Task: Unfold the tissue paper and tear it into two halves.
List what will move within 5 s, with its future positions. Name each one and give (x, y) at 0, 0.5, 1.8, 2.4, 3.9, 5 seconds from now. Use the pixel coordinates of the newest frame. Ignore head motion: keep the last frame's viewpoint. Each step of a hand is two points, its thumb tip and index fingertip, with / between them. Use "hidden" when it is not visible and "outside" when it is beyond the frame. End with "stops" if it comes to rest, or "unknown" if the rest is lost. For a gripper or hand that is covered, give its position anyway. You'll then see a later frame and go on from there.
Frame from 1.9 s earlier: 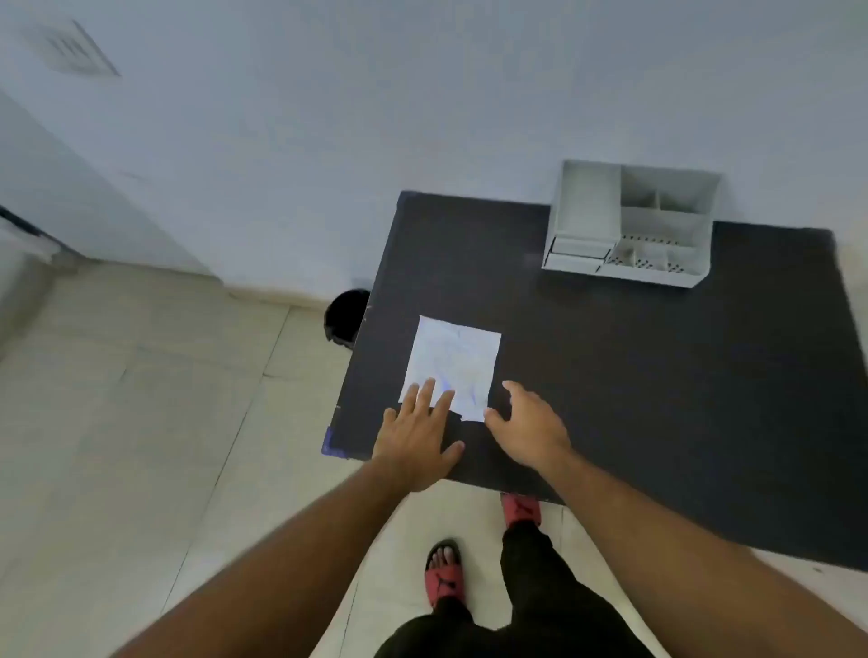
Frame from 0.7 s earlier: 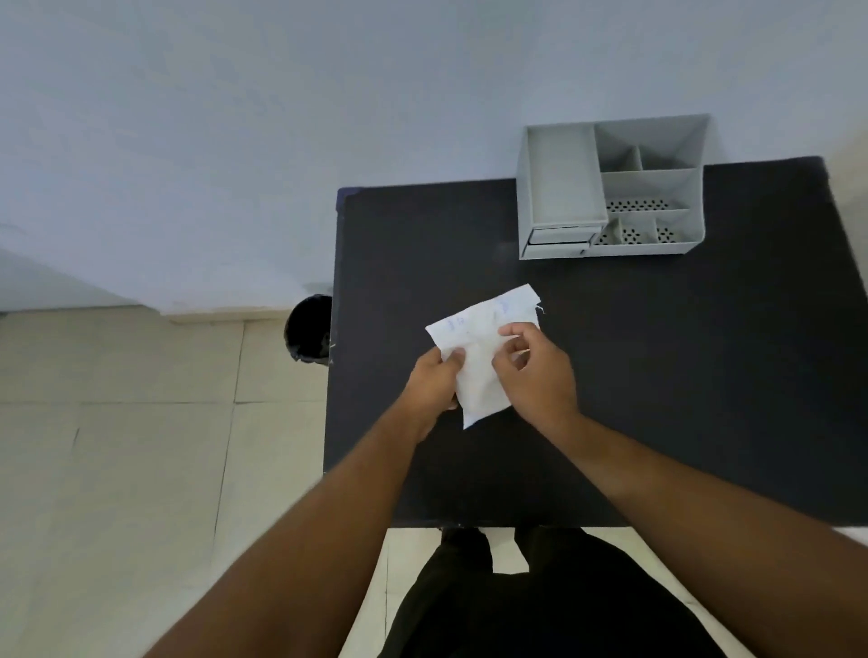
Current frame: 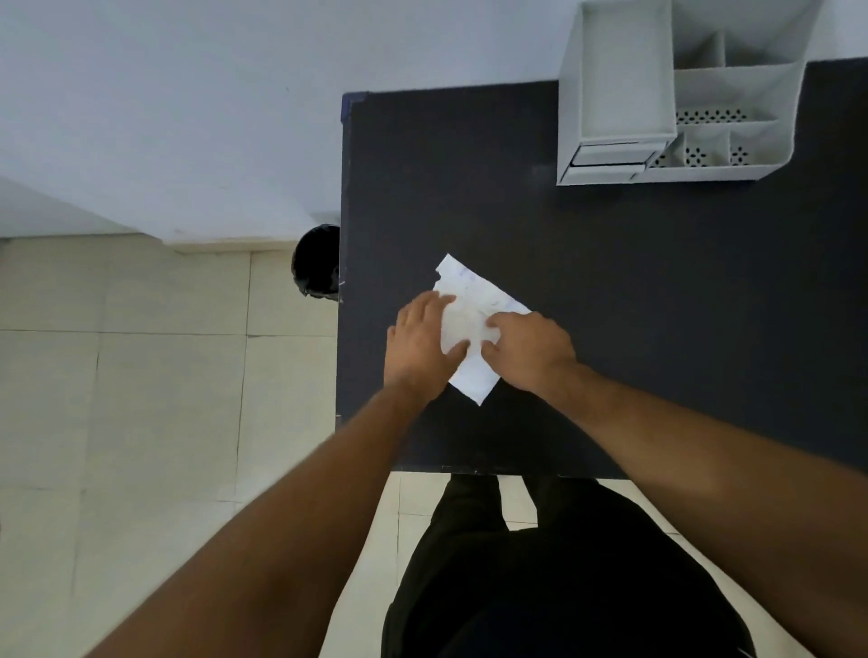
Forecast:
white paper with blue markings: (471, 323) (463, 326) (458, 323) (470, 311) (485, 316) (473, 305)
left hand: (467, 338)/(446, 294) (469, 365)/(456, 295) (479, 337)/(435, 288) (472, 338)/(450, 278) (449, 311)/(423, 284) (493, 315)/(499, 324)
right hand: (483, 338)/(492, 318) (496, 314)/(493, 287) (494, 285)/(494, 282) (525, 292)/(526, 292) (536, 311)/(533, 311) (537, 316)/(533, 315)

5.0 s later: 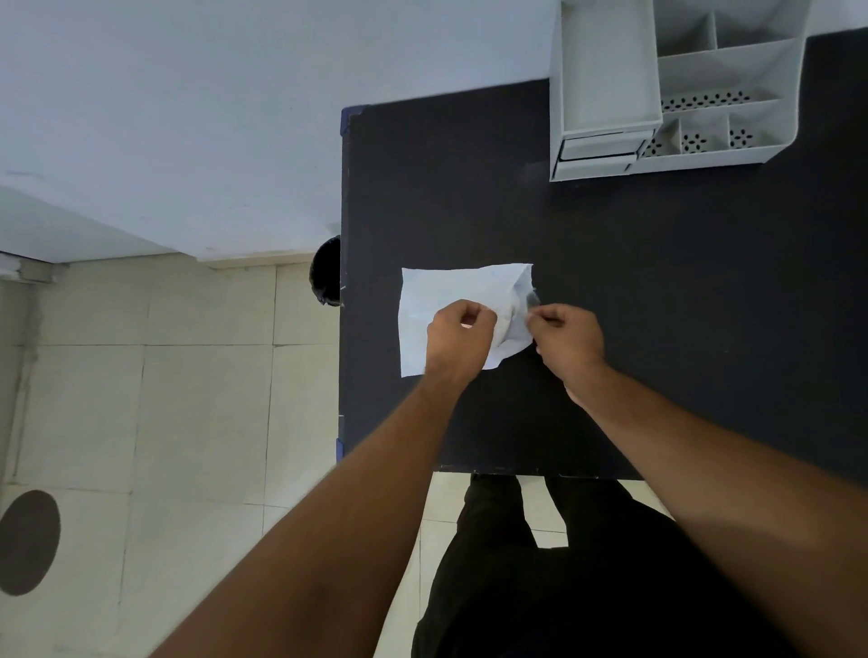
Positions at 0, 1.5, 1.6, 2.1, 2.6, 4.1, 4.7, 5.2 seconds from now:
white paper with blue markings: (458, 301) (474, 322) (474, 322) (481, 324) (489, 312) (428, 300) (424, 294) (429, 288)
left hand: (483, 312)/(490, 321) (412, 332)/(409, 345) (424, 318)/(402, 320) (416, 298)/(421, 307) (445, 278)/(439, 287) (373, 300)/(350, 285) (490, 340)/(470, 299) (469, 329)/(474, 284)
right hand: (530, 312)/(526, 311) (544, 360)/(528, 356) (539, 356)/(525, 350) (546, 328)/(549, 305) (569, 307)/(561, 302) (543, 309)/(541, 296) (516, 294)/(517, 297) (509, 311)/(508, 292)

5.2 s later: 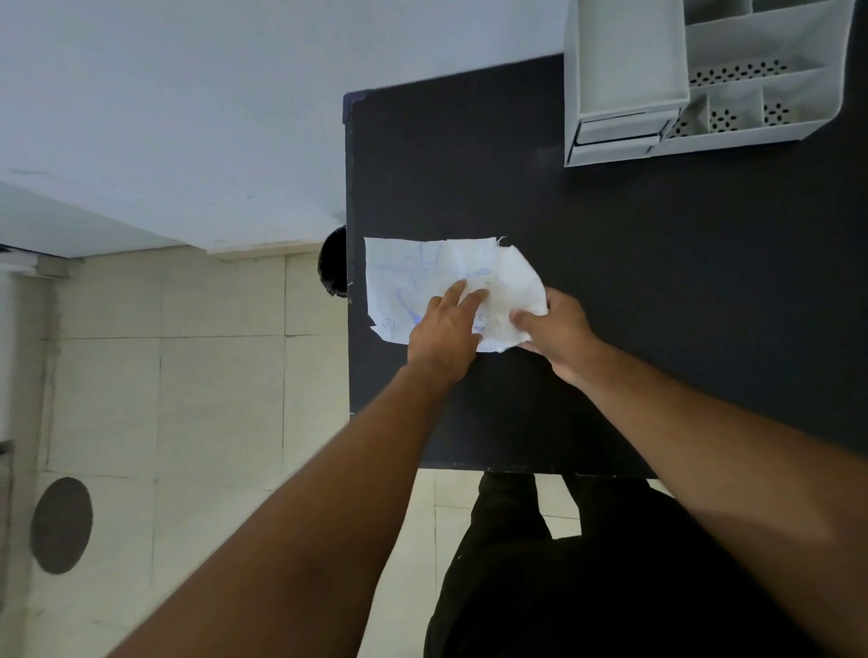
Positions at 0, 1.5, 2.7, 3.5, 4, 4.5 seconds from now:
plain white tissue piece: (517, 293) (505, 299) (517, 302) (525, 299) (526, 307) (537, 307)
left hand: (474, 331)/(479, 285) (466, 335)/(466, 283) (486, 339)/(472, 268) (485, 341)/(470, 259) (484, 357)/(467, 264) (481, 357)/(467, 265)
right hand: (515, 313)/(514, 293) (505, 321)/(506, 298) (533, 284)/(530, 286) (524, 310)/(536, 285) (539, 322)/(541, 298) (547, 316)/(557, 294)

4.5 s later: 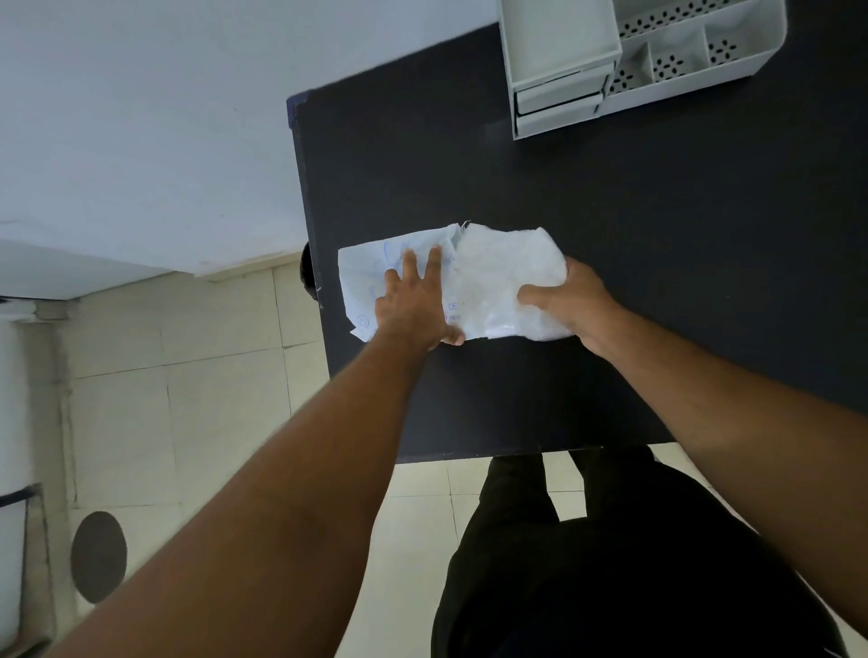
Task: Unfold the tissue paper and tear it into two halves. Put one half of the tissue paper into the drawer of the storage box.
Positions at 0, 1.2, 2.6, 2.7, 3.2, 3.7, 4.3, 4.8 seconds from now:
white paper with blue markings: (397, 278) (438, 263) (443, 242) stops
plain white tissue piece: (507, 281) (566, 230) (492, 158) (477, 157) (453, 169) (453, 165) (462, 192) (469, 188)
gray storage box drawer: (562, 90) (562, 90) (562, 90) (562, 90) (560, 93) (570, 128) (576, 149) (580, 150)
left hand: (462, 339)/(434, 249) (482, 321)/(454, 262) (500, 168)/(475, 169) (479, 166)/(457, 165) (453, 176)/(442, 175) (452, 174)/(443, 174) (453, 206)/(451, 199) (465, 202)/(466, 199)
right hand: (518, 289)/(525, 264) (578, 240)/(587, 217) (554, 138)/(530, 179) (572, 111)/(542, 152) (560, 77)/(553, 89) (571, 156)/(568, 176) (580, 211)/(577, 226) (590, 196)/(575, 243)

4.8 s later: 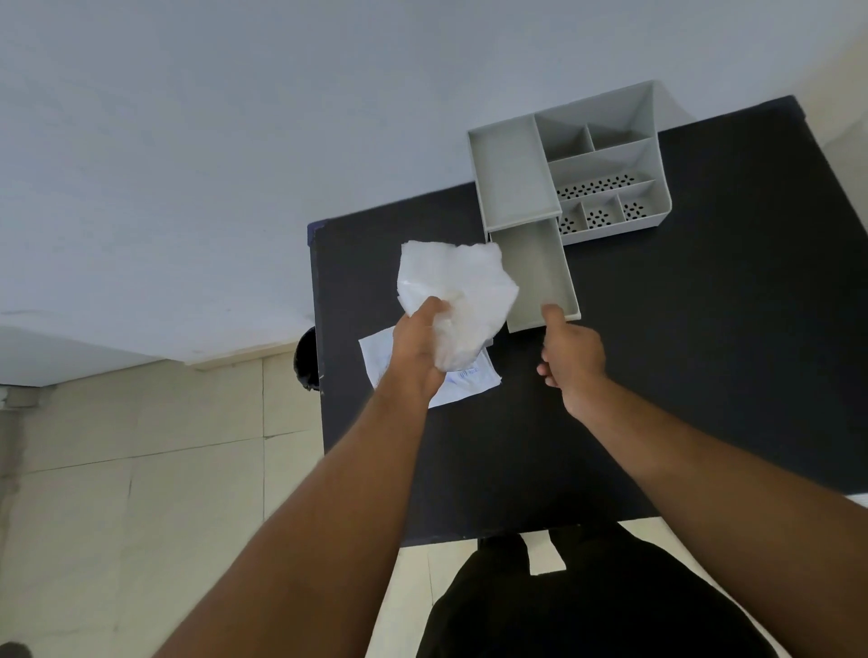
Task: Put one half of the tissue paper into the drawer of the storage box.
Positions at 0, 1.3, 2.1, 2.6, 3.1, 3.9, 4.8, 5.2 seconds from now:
plain white tissue piece: (456, 298) (534, 260) (526, 260) (526, 260) (525, 256) (529, 260) (530, 263) (531, 275)
left hand: (453, 309)/(453, 306) (535, 306)/(520, 270) (532, 309)/(518, 274) (529, 297)/(514, 265) (524, 302)/(514, 267) (524, 308)/(517, 282) (530, 325)/(527, 290) (524, 329)/(513, 307)
right hand: (548, 307)/(539, 342) (547, 290)/(553, 252) (530, 300)/(526, 260) (526, 286)/(535, 245) (524, 295)/(528, 246) (529, 291)/(537, 261) (530, 311)/(527, 275) (542, 324)/(548, 294)

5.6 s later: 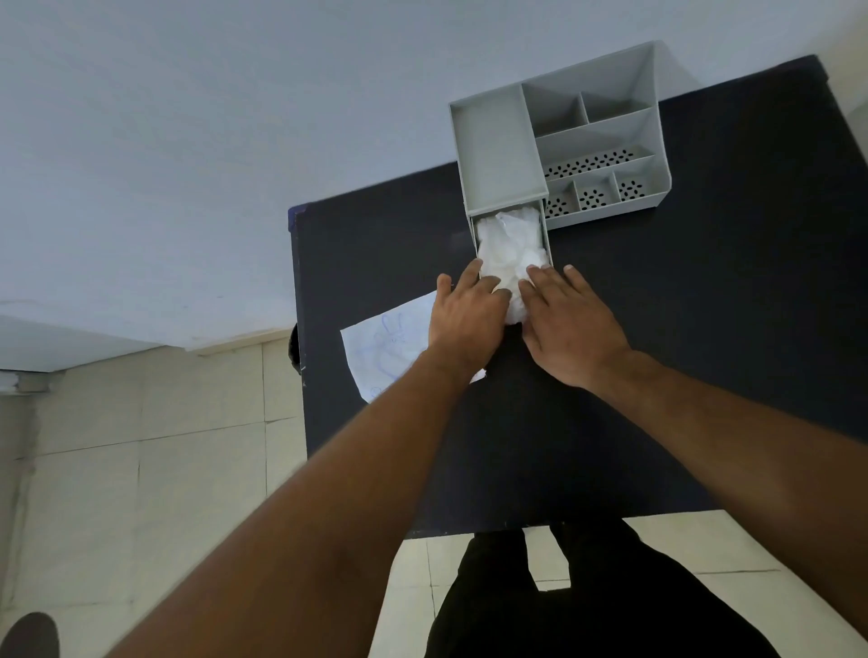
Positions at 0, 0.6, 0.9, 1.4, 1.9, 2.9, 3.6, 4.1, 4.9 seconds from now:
plain white tissue piece: (513, 261) (511, 260) (511, 259) (511, 257) (508, 251) (511, 244) (510, 243) (512, 243) (508, 228)
gray storage box drawer: (514, 258) (514, 258) (514, 258) (514, 258) (514, 258) (514, 258) (513, 250) (513, 249) (509, 235)
left hand: (497, 312)/(500, 299) (495, 324)/(498, 295) (497, 325)/(498, 266) (516, 306)/(491, 242) (501, 300)/(489, 251) (498, 276)/(493, 277) (503, 285)/(501, 279) (504, 293)/(501, 278) (487, 273)/(488, 269)
right hand: (524, 320)/(525, 277) (535, 320)/(520, 274) (530, 319)/(519, 270) (532, 317)/(520, 258) (536, 296)/(517, 246) (533, 274)/(532, 269) (533, 270)/(524, 261) (527, 299)/(525, 279) (531, 269)/(520, 252)

